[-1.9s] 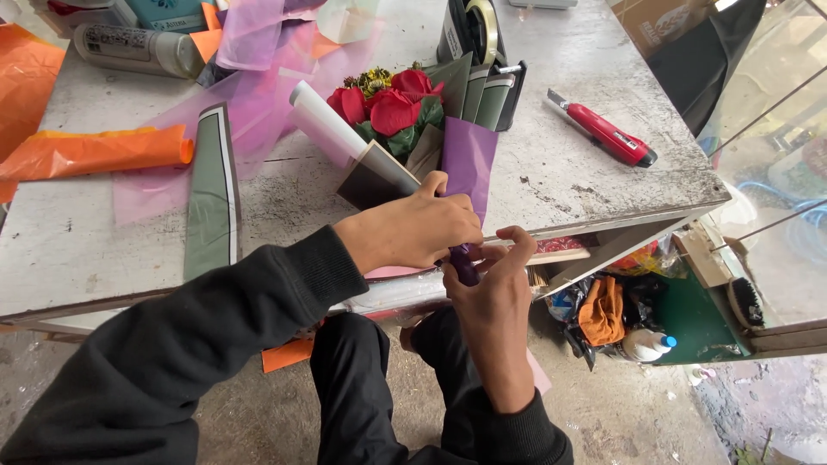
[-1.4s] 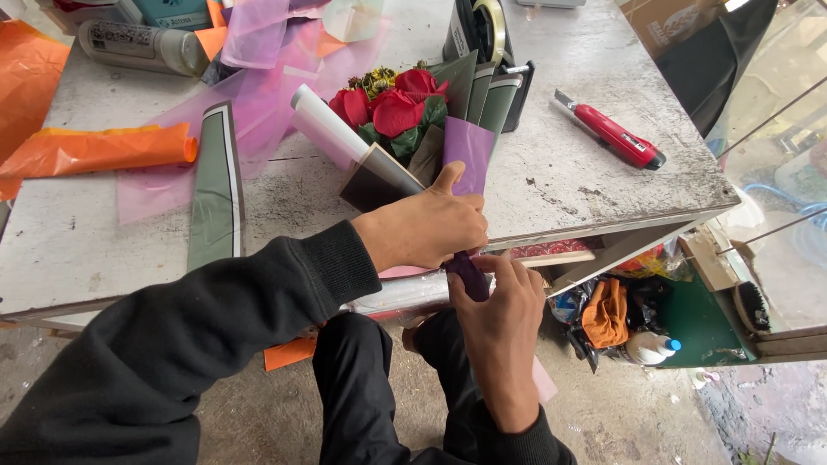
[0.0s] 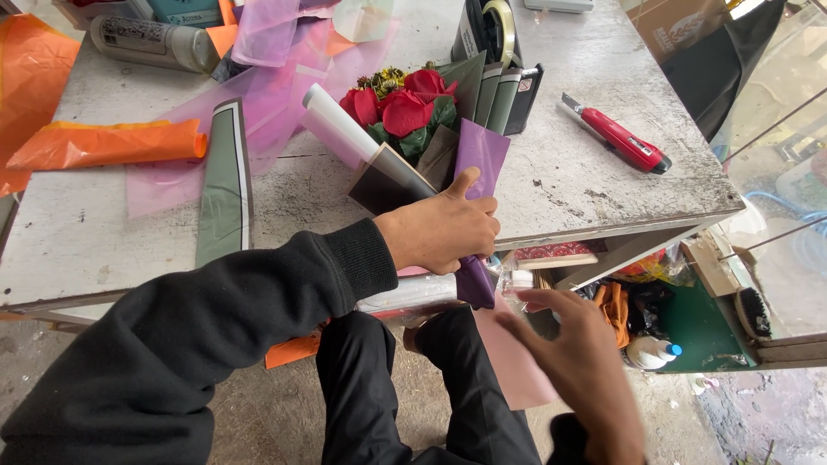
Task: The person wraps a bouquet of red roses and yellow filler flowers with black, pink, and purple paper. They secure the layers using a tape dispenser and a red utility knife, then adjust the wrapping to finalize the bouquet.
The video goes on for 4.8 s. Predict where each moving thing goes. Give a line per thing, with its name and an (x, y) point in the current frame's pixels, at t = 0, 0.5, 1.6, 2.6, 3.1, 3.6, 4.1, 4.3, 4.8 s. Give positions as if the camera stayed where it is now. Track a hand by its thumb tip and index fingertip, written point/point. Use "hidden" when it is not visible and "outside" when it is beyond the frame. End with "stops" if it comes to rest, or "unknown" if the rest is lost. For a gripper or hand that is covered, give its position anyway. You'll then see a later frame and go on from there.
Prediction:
wrapped bouquet of red roses: (429, 160) (431, 160) (428, 159) (430, 160) (397, 166) (372, 185) stops
left hand: (455, 253)/(460, 251) (454, 253)/(461, 253) (449, 234)/(521, 222) (451, 255)/(525, 207) (469, 238)/(527, 180) (476, 225)/(483, 193) (478, 217)/(481, 210) (477, 216)/(481, 209) (480, 239)/(479, 215)
right hand: (494, 316)/(512, 299) (498, 308)/(497, 311) (464, 279)/(483, 259) (455, 275)/(474, 250) (480, 263)/(487, 239) (488, 239)/(487, 216) (493, 242)/(508, 182) (489, 242)/(511, 181) (494, 241)/(515, 179)

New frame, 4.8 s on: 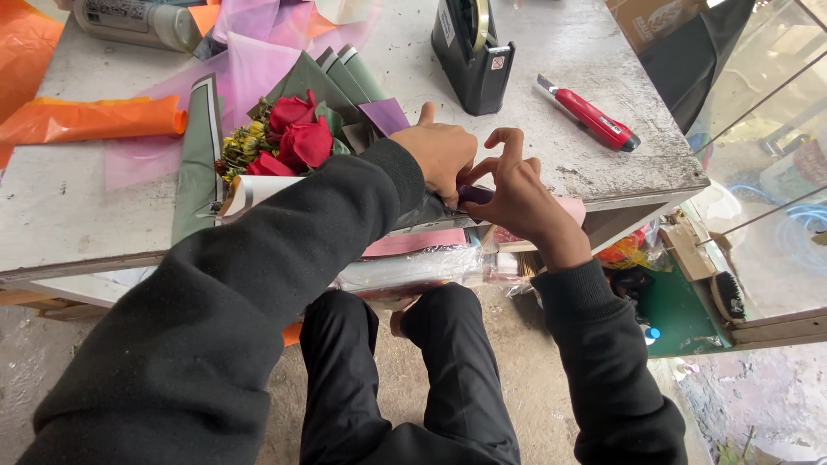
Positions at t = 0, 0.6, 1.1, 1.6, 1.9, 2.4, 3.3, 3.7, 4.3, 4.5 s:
wrapped bouquet of red roses: (346, 152) (347, 150) (350, 150) (355, 129) (362, 132) (364, 138) (365, 137) (367, 139) (378, 128) (376, 125)
left hand: (452, 209)/(451, 187) (453, 204)/(453, 183) (453, 200)/(454, 188) (463, 163)/(466, 154) (466, 165)/(467, 154) (472, 168)/(470, 154) (467, 167)/(471, 152) (468, 170)/(471, 153) (481, 145)/(480, 129) (481, 145)/(479, 128)
right hand: (464, 210)/(483, 148) (461, 208)/(485, 147) (482, 208)/(508, 136) (488, 176)/(497, 143) (484, 177)/(485, 157) (482, 182)/(484, 163) (484, 181)/(483, 161) (486, 180)/(487, 155) (502, 30)/(508, 34) (500, 34)/(507, 40)

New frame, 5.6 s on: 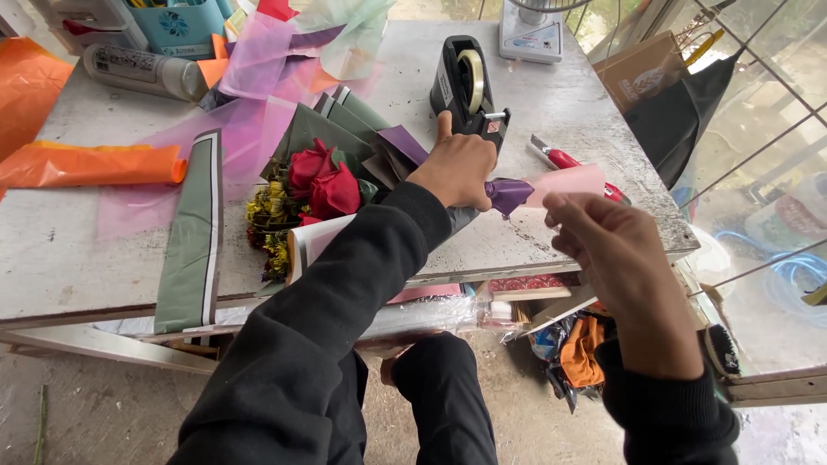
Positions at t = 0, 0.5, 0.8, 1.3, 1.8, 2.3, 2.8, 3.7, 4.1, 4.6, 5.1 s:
strip of clear tape: (519, 158) (503, 190) (503, 191) (498, 193) (496, 188) (491, 178) (488, 171) (482, 169) (489, 160) (494, 158) (496, 157)
left hand: (478, 197)/(477, 184) (479, 196)/(474, 188) (480, 196)/(475, 192) (481, 192)/(474, 192) (481, 191)/(474, 192) (480, 193)/(471, 190) (478, 194)/(466, 193) (471, 180)/(466, 184) (475, 193)/(472, 187) (480, 195)/(480, 187) (482, 192)/(483, 186)
right hand: (552, 200)/(543, 217) (515, 256)/(510, 263) (510, 260)/(506, 266) (504, 264)/(501, 272) (497, 257)/(497, 269) (493, 230)/(497, 241) (485, 214)/(483, 228) (477, 188)/(480, 211) (484, 191)/(480, 201) (496, 197)/(488, 176) (497, 201)/(490, 184)

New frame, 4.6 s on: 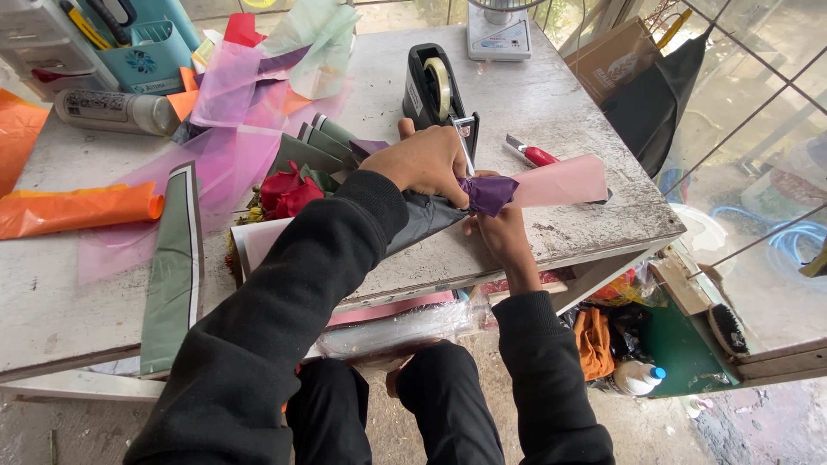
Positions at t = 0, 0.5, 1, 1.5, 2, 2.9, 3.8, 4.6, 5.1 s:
strip of clear tape: (468, 163) (470, 162) (472, 161) (472, 158) (472, 154) (474, 158) (476, 202) hidden hidden
left hand: (458, 200)/(458, 193) (460, 198)/(461, 192) (464, 196)/(464, 188) (464, 199)/(462, 195) (467, 200)/(460, 198) (468, 207)/(460, 205) (465, 211)/(462, 210) (466, 208)/(458, 207) (473, 224)/(463, 227)
right hand: (474, 202)/(464, 181) (476, 206)/(467, 189) (474, 195)/(464, 199) (470, 145)/(476, 121) (475, 125)/(472, 119) (473, 126)/(467, 120) (469, 207)/(468, 194) (480, 252)/(495, 240) (484, 249)/(533, 228)

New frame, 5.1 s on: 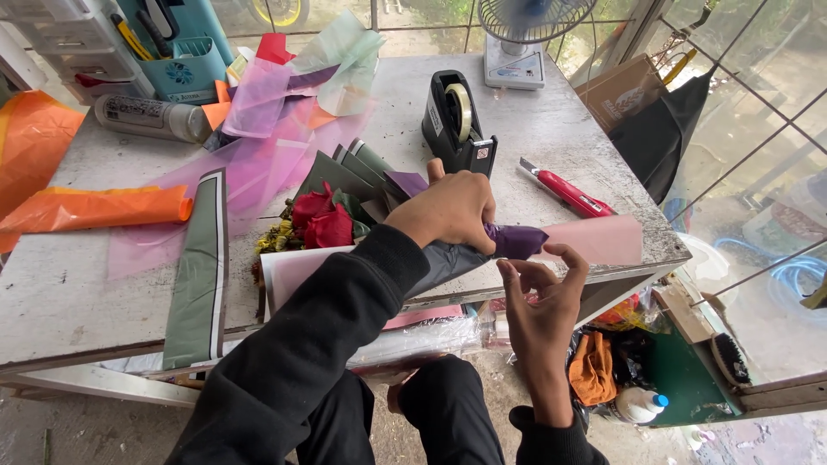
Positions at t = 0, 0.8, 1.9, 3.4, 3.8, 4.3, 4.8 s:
wrapped bouquet of red roses: (380, 216) (381, 232) (377, 235) (379, 299) (365, 298) (370, 302) (373, 305)
left hand: (492, 238)/(482, 241) (492, 257)/(480, 256) (479, 276)/(473, 246) (428, 423)/(428, 432) (409, 394)/(416, 421) (421, 412)/(418, 429) (423, 427)/(419, 443)
right hand: (501, 262)/(548, 245) (499, 268)/(510, 240) (500, 273)/(509, 250) (466, 319)/(461, 308) (438, 434)/(429, 435) (476, 344)/(469, 340) (418, 274)/(430, 268)

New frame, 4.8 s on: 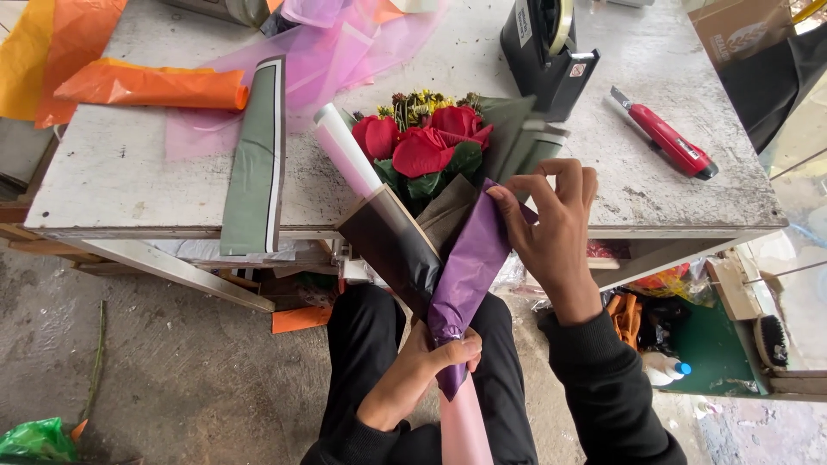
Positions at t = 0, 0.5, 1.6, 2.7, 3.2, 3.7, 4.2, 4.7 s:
wrapped bouquet of red roses: (439, 217) (441, 218) (440, 218) (449, 224) (445, 214) (448, 214) (442, 218) (456, 220)
left hand: (479, 344)/(470, 358) (476, 352)/(467, 352) (477, 350)/(469, 358) (481, 349)/(473, 355) (459, 331)/(448, 332) (460, 329)/(446, 329) (456, 334)/(456, 306) (466, 337)/(456, 332)
right hand: (493, 190)/(505, 187) (486, 192)/(505, 182) (549, 215)/(527, 233) (660, 425)/(639, 426) (511, 373)/(507, 366) (500, 344)/(496, 332) (486, 214)/(507, 207) (479, 212)/(508, 221)

